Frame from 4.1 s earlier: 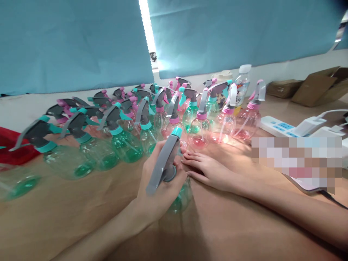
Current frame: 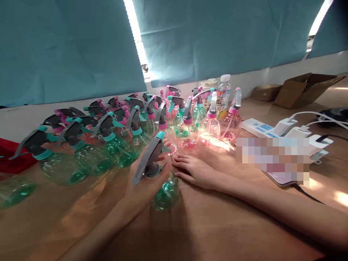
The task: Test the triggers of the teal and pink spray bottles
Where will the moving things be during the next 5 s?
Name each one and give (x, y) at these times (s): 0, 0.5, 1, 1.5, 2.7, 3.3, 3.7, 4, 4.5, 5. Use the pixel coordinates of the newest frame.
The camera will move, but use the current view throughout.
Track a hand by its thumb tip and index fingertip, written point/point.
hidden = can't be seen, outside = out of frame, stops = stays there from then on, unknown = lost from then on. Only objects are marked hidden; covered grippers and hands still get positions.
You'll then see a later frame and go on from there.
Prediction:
teal spray bottle with grey head: (160, 177) (160, 177) (119, 199) (2, 218) (37, 178) (31, 173) stops
teal spray bottle with grey head: (57, 161) (57, 161) (57, 161) (57, 161) (66, 169) (39, 206) (48, 254) (121, 212) (141, 187) (139, 182)
left hand: (170, 161)/(168, 143) (168, 175)/(161, 156) (121, 207)/(116, 188) outside (35, 178)/(17, 175) (12, 216)/(2, 199) (51, 233)/(47, 194) (126, 187)/(126, 166) (147, 170)/(148, 152) (148, 168)/(152, 151)
right hand: (174, 175)/(169, 166) (175, 175)/(171, 169) (151, 181)/(155, 178) (24, 208)/(55, 172) (49, 182)/(63, 159) (25, 228)/(37, 194) outside/(33, 249) (118, 239)/(124, 205) (173, 180)/(167, 179) (168, 181)/(161, 175)

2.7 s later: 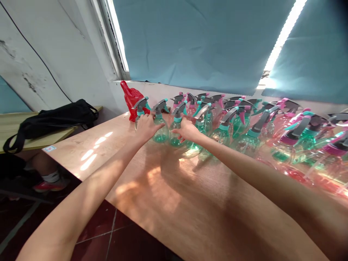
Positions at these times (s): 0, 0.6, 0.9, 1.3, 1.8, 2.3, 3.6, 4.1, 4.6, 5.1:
teal spray bottle with grey head: (178, 128) (172, 142) (203, 177) (256, 186) (279, 177) (281, 171) (276, 169) (280, 169) (277, 169) (275, 168)
left hand: (164, 124)/(156, 118) (172, 140)/(162, 128) (223, 166)/(207, 139) (285, 169)/(276, 151) (299, 167)/(302, 150) (298, 165)/(304, 152) (289, 161)/(290, 150) (293, 160)/(299, 147) (288, 159)/(292, 158) (288, 160)/(292, 148)
right hand: (172, 131)/(178, 120) (169, 150)/(172, 135) (203, 191)/(195, 167) (255, 205)/(252, 181) (281, 191)/(268, 185) (270, 188)/(257, 177) stops

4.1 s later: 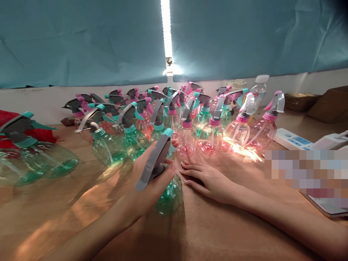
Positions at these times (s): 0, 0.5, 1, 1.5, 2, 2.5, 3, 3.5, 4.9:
left hand: (173, 163)/(178, 144) (172, 162)/(178, 157) (172, 163)/(177, 146) (169, 165)/(170, 162) (171, 165)/(178, 145) (177, 163)/(179, 144) (176, 162)/(178, 141) (175, 162)/(177, 139) (174, 164)/(173, 160)

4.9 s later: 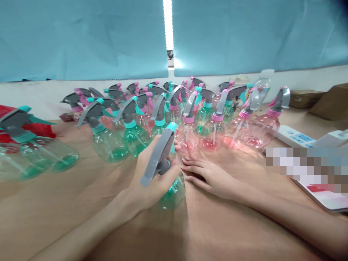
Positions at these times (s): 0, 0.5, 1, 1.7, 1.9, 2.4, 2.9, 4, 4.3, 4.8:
left hand: (176, 159)/(175, 155) (175, 159)/(176, 146) (176, 158)/(178, 135) (176, 158)/(178, 142) (175, 157)/(178, 141) (175, 158)/(178, 143) (175, 157)/(178, 142) (177, 157)/(176, 147) (177, 157)/(177, 144) (176, 157)/(176, 151)

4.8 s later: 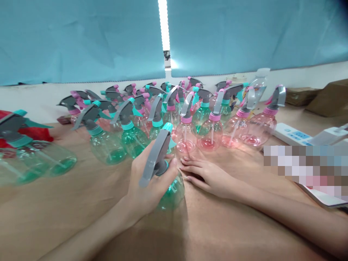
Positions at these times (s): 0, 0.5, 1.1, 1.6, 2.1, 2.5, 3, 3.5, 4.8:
teal spray bottle with grey head: (165, 173) (166, 174) (166, 173) (166, 175) (165, 175) (166, 175) (167, 175) (165, 180) (70, 160)
teal spray bottle with grey head: (104, 138) (104, 138) (104, 138) (104, 138) (104, 138) (104, 138) (104, 138) (104, 138) (102, 145)
left hand: (174, 158)/(173, 151) (175, 160)/(176, 133) (175, 161)/(176, 134) (174, 164)/(178, 152) (174, 165)/(177, 149) (174, 163)/(177, 150) (179, 161)/(175, 142) (181, 176)/(156, 137) (67, 155)/(64, 144)
right hand: (187, 179)/(179, 172) (186, 179)/(178, 172) (187, 179)/(179, 171) (187, 179)/(179, 171) (187, 179)/(179, 171) (186, 179)/(178, 170) (186, 180)/(179, 174) (187, 172)/(181, 170) (91, 153)/(108, 145)

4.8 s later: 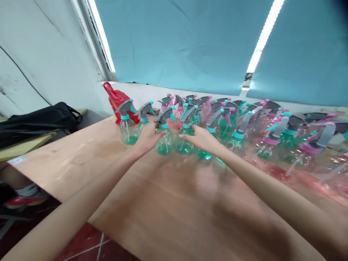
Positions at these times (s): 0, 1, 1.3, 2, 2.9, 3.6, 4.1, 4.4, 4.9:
teal spray bottle with grey head: (164, 135) (166, 127) stops
teal spray bottle with grey head: (185, 133) (185, 137) (183, 157) (239, 186) (264, 176) (259, 174) (257, 173) stops
left hand: (167, 131)/(165, 124) (162, 134)/(158, 123) (183, 152)/(172, 137) (258, 164)/(260, 157) (272, 163)/(275, 161) (269, 163)/(271, 151) (267, 163)/(269, 150) (268, 160)/(270, 149) (266, 162)/(270, 151)
right hand: (181, 135)/(188, 133) (179, 137)/(185, 137) (181, 157)/(184, 151) (275, 222)/(260, 192) (261, 201)/(249, 177) (261, 200)/(250, 177) (262, 195)/(250, 178) stops

